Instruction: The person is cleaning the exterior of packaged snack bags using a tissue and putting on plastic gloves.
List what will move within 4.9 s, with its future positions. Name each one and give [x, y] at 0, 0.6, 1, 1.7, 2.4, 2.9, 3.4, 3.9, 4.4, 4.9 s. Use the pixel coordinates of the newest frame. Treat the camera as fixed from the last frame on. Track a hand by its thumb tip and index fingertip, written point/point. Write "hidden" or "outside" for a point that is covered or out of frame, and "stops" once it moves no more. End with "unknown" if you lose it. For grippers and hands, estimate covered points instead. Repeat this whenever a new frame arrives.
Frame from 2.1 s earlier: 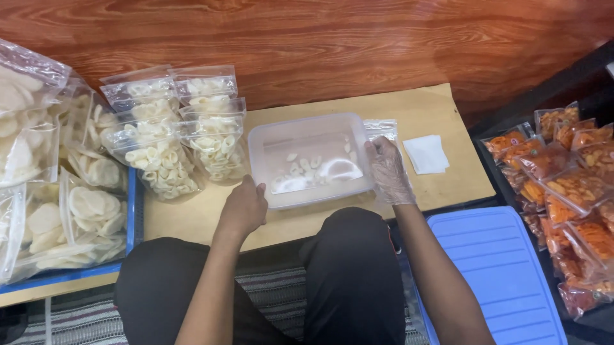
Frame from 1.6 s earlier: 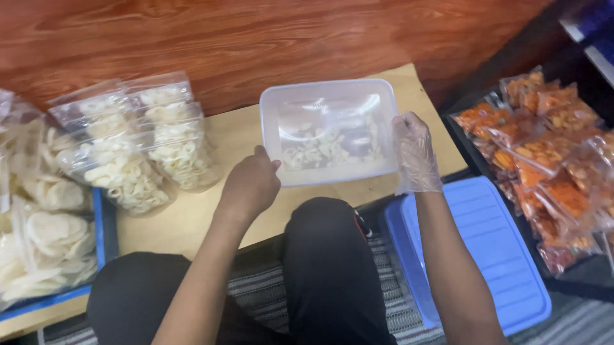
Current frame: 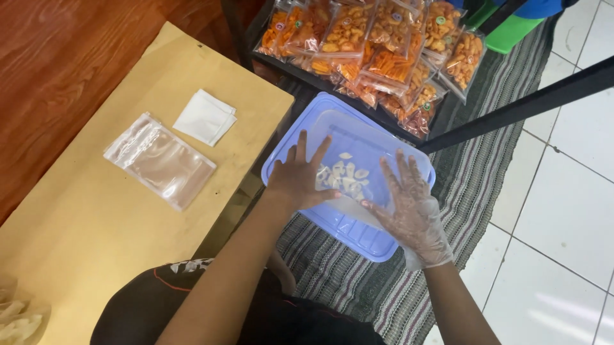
clear plastic container: [363, 169] [346, 173] stops
stack of empty clear zip pouches: [160, 161] [160, 161] [145, 168] [139, 164] [120, 174] [166, 133] [331, 152] [368, 167] [371, 163] [357, 178]
clear plastic glove: [414, 213] [339, 182] [210, 181] [190, 188] [191, 173] [250, 157] [383, 190] [414, 207] [403, 201] [300, 146]
left hand: [337, 192]/[324, 136] [251, 166]/[239, 141] [138, 193]/[114, 184] [134, 175]/[122, 174] [97, 188]/[108, 176] [136, 141]/[147, 129] [310, 147]/[304, 133] [341, 162]/[343, 140] [345, 163]/[346, 145] [264, 146]/[261, 138]
right hand: [363, 199]/[387, 159] [286, 182]/[292, 148] [157, 202]/[178, 164] [144, 217]/[152, 160] [146, 158]/[144, 163] [204, 138]/[202, 129] [350, 159]/[349, 150] [384, 181]/[395, 170] [356, 177]/[380, 156] [259, 154]/[256, 119]

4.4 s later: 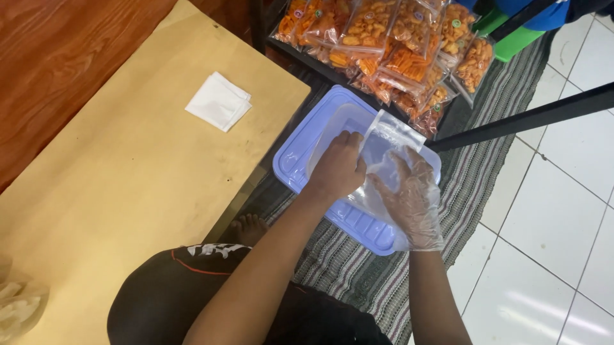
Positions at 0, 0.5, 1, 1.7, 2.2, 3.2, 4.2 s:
stack of empty clear zip pouches: [386, 161] [365, 180] stops
folded white tissue: [219, 102] [219, 102] [207, 110] [68, 209] outside stops
clear plastic glove: [413, 201] [313, 139] [247, 111] [172, 158] [60, 213] [67, 203] [78, 209]
left hand: [357, 159]/[358, 142] [277, 137]/[272, 129] [103, 211]/[101, 194] [52, 265]/[60, 235] [6, 249]/[18, 237] [23, 242]/[51, 245] [23, 243]/[35, 250]
right hand: [368, 174]/[392, 154] [270, 145]/[270, 108] [207, 130]/[221, 75] [127, 192]/[120, 132] [18, 257]/outside [15, 274]/outside [0, 270]/[16, 232]

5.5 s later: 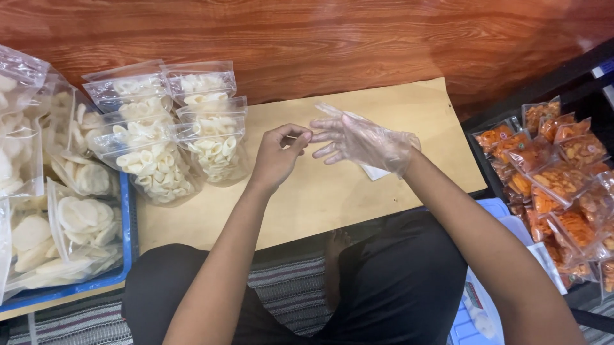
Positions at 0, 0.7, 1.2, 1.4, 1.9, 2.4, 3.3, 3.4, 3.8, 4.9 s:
clear plastic glove: [366, 143] [355, 152] [369, 138] [370, 139] [365, 148] [372, 142] [372, 140] [372, 141] [365, 145] [369, 142]
left hand: [307, 138]/[311, 135] [295, 136]/[299, 140] [311, 138]/[313, 138] [308, 136]/[309, 133] [292, 129]/[298, 132] [321, 151]/[322, 150] [313, 148]/[317, 153] [323, 148]/[329, 149] [327, 146]/[329, 145] [322, 151]/[326, 156]
right hand: [346, 107]/[311, 119] [320, 140]/[305, 128] [352, 93]/[312, 110] [355, 92]/[313, 109] [343, 116]/[307, 119] [355, 100]/[313, 111] [355, 99]/[314, 106] [356, 100]/[315, 104] [349, 101]/[306, 112] [358, 94]/[309, 110]

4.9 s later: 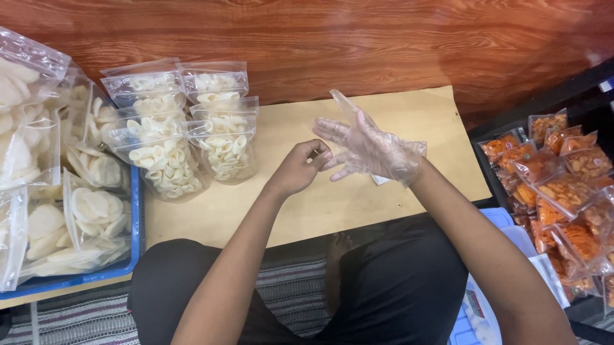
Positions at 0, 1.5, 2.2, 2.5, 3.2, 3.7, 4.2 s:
clear plastic glove: [374, 148] [379, 142] [377, 143] [371, 143] [362, 133] [353, 135] [349, 152]
left hand: [326, 155]/[330, 160] [320, 151]/[322, 151] [327, 150]/[330, 153] [323, 151]/[325, 157] [354, 160]/[336, 143] [339, 155]/[335, 153] [332, 135]/[324, 145]
right hand: [367, 101]/[316, 114] [375, 90]/[323, 105] [367, 99]/[336, 90] [358, 100]/[316, 108] [333, 92]/[329, 74] [332, 129]/[319, 113] [313, 129]/[311, 124]

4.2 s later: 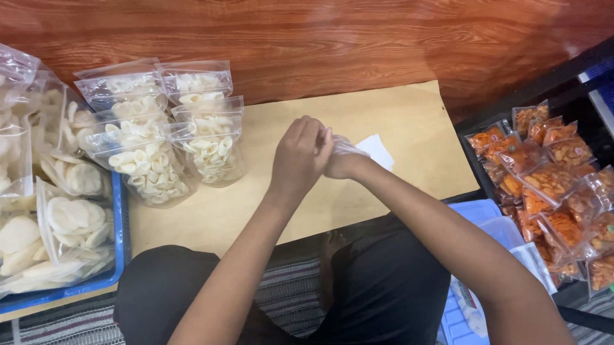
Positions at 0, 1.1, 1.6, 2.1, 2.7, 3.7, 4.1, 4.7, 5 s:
clear plastic glove: [343, 149] [321, 132] [337, 131] [348, 136] [348, 133] [349, 127] [351, 141] [344, 127] [339, 133]
left hand: [327, 131]/[319, 141] [292, 124]/[300, 127] [303, 137]/[303, 132] [301, 130]/[302, 134] [322, 142]/[322, 142] [317, 138]/[321, 140] [308, 139]/[311, 146] [330, 146]/[331, 143] [327, 150]/[328, 152]
right hand: [307, 126]/[304, 122] [313, 135]/[301, 140] [339, 103]/[308, 119] [347, 138]/[322, 122] [345, 123]/[324, 117] [351, 109]/[329, 105] [354, 134]/[332, 120] [353, 112]/[332, 106] [344, 120]/[324, 113]

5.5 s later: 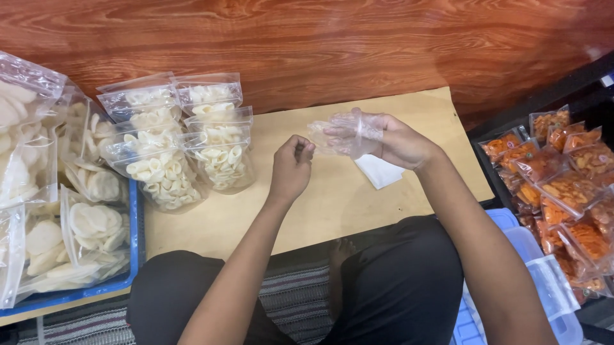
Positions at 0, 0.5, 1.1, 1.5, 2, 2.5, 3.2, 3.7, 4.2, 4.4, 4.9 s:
clear plastic glove: [347, 134] [342, 144] [338, 138] [336, 133] [333, 138] [331, 145] [332, 149] [319, 159] [312, 158] stops
left hand: [309, 144]/[312, 149] [310, 139]/[313, 145] [307, 136]/[311, 142] [312, 135]/[311, 129] [318, 137]/[315, 139] [315, 140]/[315, 144] [328, 141]/[325, 142] [294, 131]/[302, 137] [282, 131]/[290, 136] stops
right hand: [359, 126]/[337, 118] [356, 136]/[330, 129] [346, 139]/[340, 127] [360, 118]/[341, 120] [343, 138]/[331, 133] [343, 132]/[339, 124] [338, 129]/[333, 134] [343, 132]/[335, 120] [341, 130]/[333, 122] [341, 127]/[326, 114] [343, 136]/[335, 136]

